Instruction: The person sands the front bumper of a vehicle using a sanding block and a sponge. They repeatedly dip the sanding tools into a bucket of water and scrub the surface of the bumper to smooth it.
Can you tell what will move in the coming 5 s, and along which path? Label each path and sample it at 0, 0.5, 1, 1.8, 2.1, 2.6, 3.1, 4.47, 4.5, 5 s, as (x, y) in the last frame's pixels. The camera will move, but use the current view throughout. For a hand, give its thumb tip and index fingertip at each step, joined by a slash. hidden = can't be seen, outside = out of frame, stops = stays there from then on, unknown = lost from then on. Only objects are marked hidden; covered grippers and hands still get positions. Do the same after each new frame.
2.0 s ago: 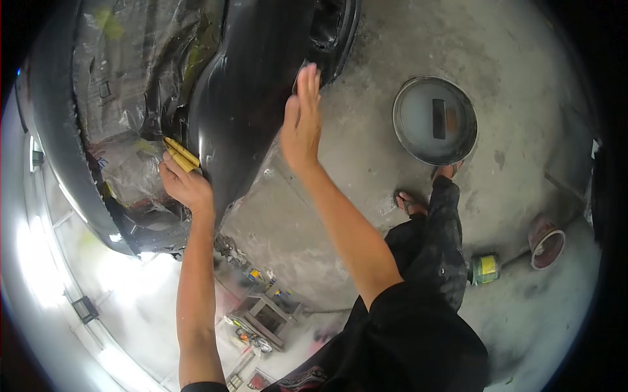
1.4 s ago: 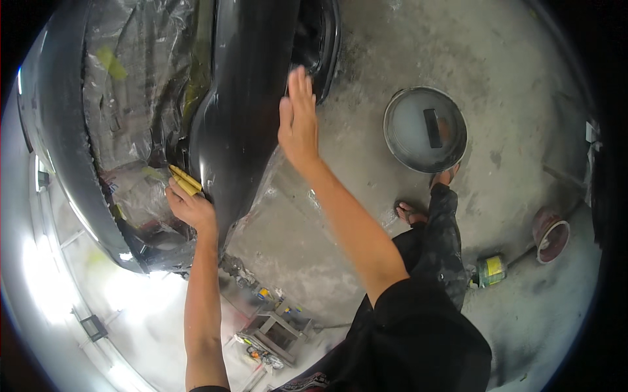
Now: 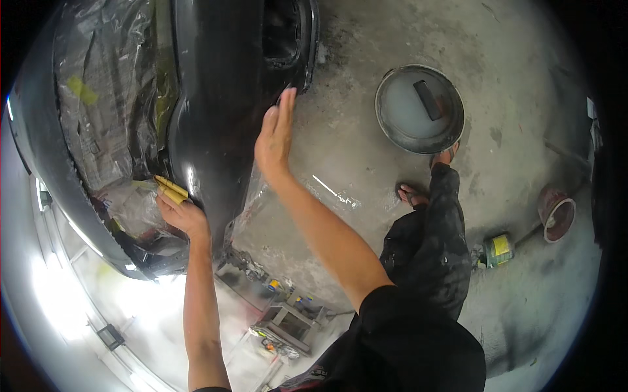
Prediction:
dark gray sandpaper pad: (284, 99) (281, 77) (277, 49) (273, 88) (270, 91) (300, 69) hidden (274, 70) (273, 61) (274, 75)
right hand: (273, 106)/(287, 91) (286, 100)/(295, 90) (267, 71)/(275, 48) (261, 109)/(272, 84) (262, 110)/(268, 87) (294, 73)/(300, 63) (298, 78)/(303, 70) (261, 93)/(272, 66) (262, 76)/(274, 50) (265, 80)/(269, 63)

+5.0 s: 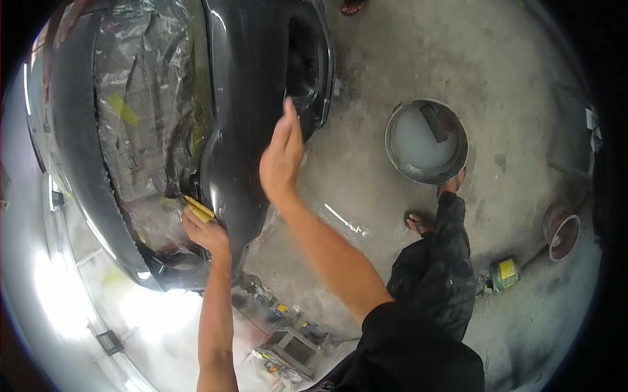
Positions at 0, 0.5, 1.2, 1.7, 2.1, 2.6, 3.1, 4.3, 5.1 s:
dark gray sandpaper pad: (293, 113) (293, 127) (298, 123) (317, 120) (312, 128) (317, 112) (322, 96) hidden (300, 114)
right hand: (285, 118)/(288, 101) (286, 142)/(292, 116) (294, 131)/(304, 115) (312, 125)/(317, 116) (305, 134)/(310, 125) (315, 119)/(319, 108) (320, 99)/(324, 91) (306, 143)/(312, 129) (302, 122)/(308, 107)

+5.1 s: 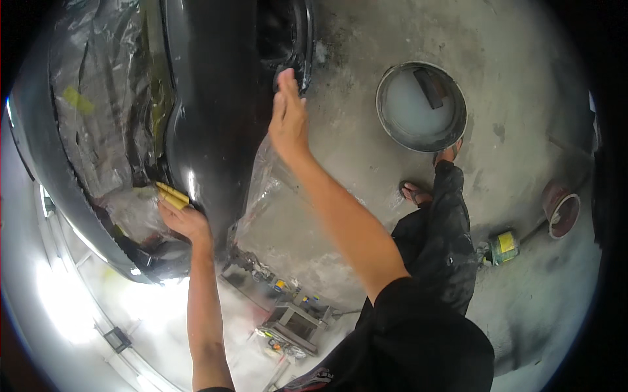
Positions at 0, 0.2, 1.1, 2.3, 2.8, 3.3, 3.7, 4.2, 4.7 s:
dark gray sandpaper pad: (281, 80) (279, 89) (269, 63) (301, 69) (299, 87) (306, 65) (294, 99) (269, 129) (303, 92)
right hand: (283, 89)/(290, 73) (277, 99)/(285, 81) (255, 96)/(266, 62) (295, 75)/(304, 60) (295, 98)/(299, 80) (295, 76)/(303, 56) (284, 113)/(292, 92) (265, 148)/(273, 123) (295, 99)/(302, 89)

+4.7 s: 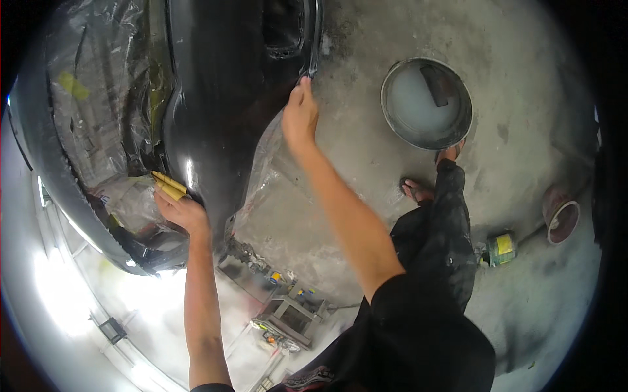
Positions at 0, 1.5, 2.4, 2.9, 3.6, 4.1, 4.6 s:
folded yellow and dark sanding sheet: (171, 186) (180, 186) (201, 177) (203, 153) (206, 157) (207, 169) (354, 144)
dark gray sandpaper pad: (302, 81) outside (208, 4) (436, 29) (547, 119) (466, 36) (414, 18)
left hand: (157, 187)/(164, 182) (164, 188)/(175, 190) (184, 179)/(188, 183) (188, 159)/(191, 166) (190, 161)/(191, 169) (194, 172)/(194, 183) (325, 155)/(338, 154)
right hand: (294, 89)/(302, 79) (227, 19)/outside (196, 47)/(187, 10) (503, 141)/(500, 123) (551, 119)/(547, 120) (455, 36)/(459, 43) (431, 22)/(431, 29)

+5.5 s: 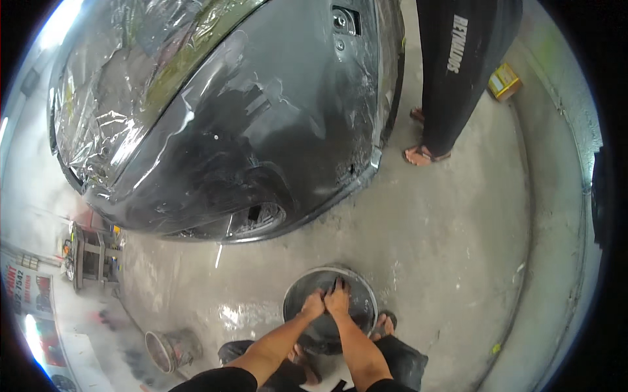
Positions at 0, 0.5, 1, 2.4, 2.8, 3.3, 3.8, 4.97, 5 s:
folded yellow and dark sanding sheet: (320, 294) hidden hidden (329, 287) stops
dark gray sandpaper pad: (338, 285) (339, 281) (342, 275) (246, 102) (256, 51) (283, 19) (232, 51) outside outside
right hand: (331, 290)/(340, 277) (329, 279)/(331, 278) (348, 279)/(349, 263) (224, 150)/(228, 96) (266, 80)/(261, 40) (298, 48)/(282, 12) (259, 80)/(225, 48) outside outside

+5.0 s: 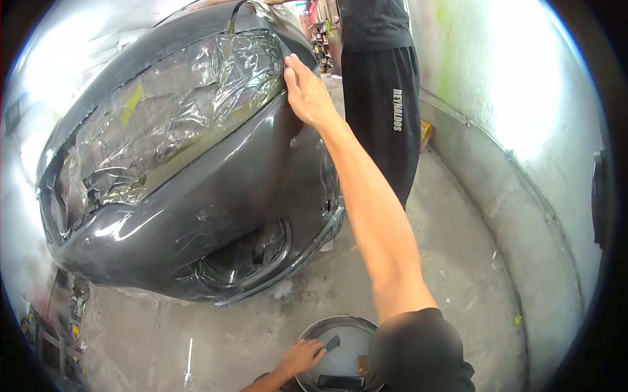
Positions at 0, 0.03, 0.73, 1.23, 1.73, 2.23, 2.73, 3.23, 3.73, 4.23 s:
dark gray sandpaper pad: (289, 63) (288, 63) (287, 67) (288, 62) (283, 74) (289, 57) (278, 85) (289, 55) (288, 86) (287, 130)
right hand: (283, 78)/(282, 62) (284, 68)/(283, 52) (287, 78)/(286, 63) (289, 75)/(288, 60) (288, 89)/(283, 74) (292, 73)/(288, 59) (283, 96)/(280, 80) (290, 61)/(286, 51) (261, 138)/(268, 107) (253, 164)/(273, 125)

